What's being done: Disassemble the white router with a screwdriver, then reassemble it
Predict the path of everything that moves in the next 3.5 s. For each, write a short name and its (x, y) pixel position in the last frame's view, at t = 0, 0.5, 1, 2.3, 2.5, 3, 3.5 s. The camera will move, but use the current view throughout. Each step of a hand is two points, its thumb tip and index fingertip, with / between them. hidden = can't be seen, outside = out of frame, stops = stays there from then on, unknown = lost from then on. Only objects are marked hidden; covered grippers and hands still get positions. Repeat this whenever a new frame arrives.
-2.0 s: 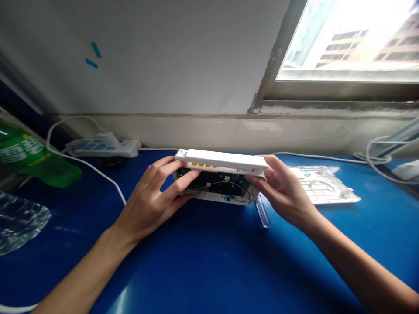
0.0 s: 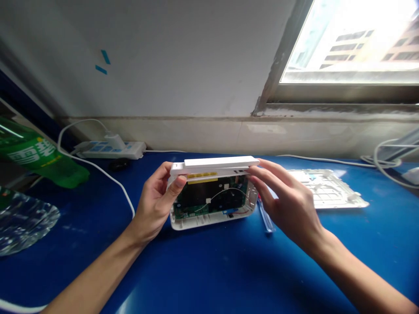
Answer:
white router body with exposed circuit board: (213, 194) (214, 194) (216, 194) (209, 205) (212, 206) (216, 205) (221, 204)
left hand: (186, 175)/(187, 173) (183, 173)/(187, 172) (200, 197)/(196, 176) (192, 185)/(199, 175) (195, 184)/(202, 180) (189, 186)/(192, 175) (219, 233)/(226, 199)
right hand: (253, 179)/(244, 172) (248, 184)/(249, 163) (253, 184)/(249, 173) (241, 217)/(235, 205) (246, 216)/(239, 211) (250, 217)/(237, 213) (258, 198)/(260, 198)

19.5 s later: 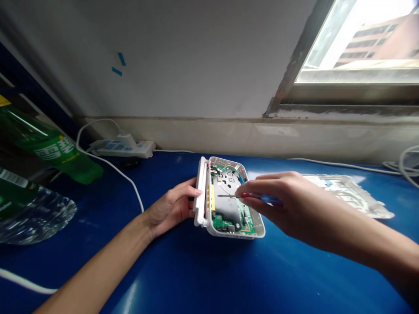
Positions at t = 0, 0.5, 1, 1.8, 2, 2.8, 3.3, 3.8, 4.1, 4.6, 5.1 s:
white router body with exposed circuit board: (228, 198) (229, 201) (228, 206) (230, 210) (228, 208) (230, 207) (232, 209) (222, 215) (225, 231) (228, 232) (227, 227)
screwdriver with clear handle: (249, 196) (235, 190) (227, 188) (220, 179) (210, 173) (205, 171) (207, 171) (256, 171) (269, 191) (259, 203) (242, 205)
left hand: (204, 191)/(215, 180) (210, 198)/(218, 181) (208, 194)/(218, 183) (206, 193)/(218, 181) (205, 191)/(216, 181) (206, 191)/(216, 185) (209, 194)/(219, 184) (207, 199)/(214, 180) (212, 191)/(218, 184) (217, 252)/(226, 192) (207, 278)/(222, 189)
right hand: (245, 199)/(239, 201) (231, 193)/(228, 198) (228, 195)/(217, 198) (214, 188)/(213, 180) (207, 183)/(198, 157) (201, 180)/(192, 154) (203, 180)/(198, 164) (253, 176)/(251, 179) (253, 196)/(264, 203) (246, 205)/(240, 203) (244, 203)/(241, 204)

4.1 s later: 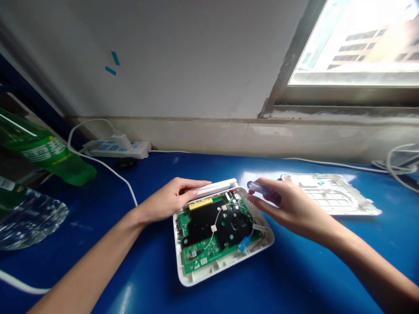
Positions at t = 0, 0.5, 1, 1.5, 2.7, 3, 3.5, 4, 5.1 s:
screwdriver with clear handle: (263, 191) (254, 202) (238, 205) (240, 203) (239, 203) stops
left hand: (207, 191)/(214, 184) (212, 253)/(221, 192) (202, 278)/(218, 189) (200, 278)/(217, 192) (198, 257)/(223, 201) (199, 247)/(218, 209) (196, 246)/(214, 219) (194, 240)/(212, 227) (198, 243)/(205, 245)
right hand: (248, 196)/(259, 203) (242, 205)/(235, 203) (239, 203)/(236, 204) (239, 204)/(245, 211) stops

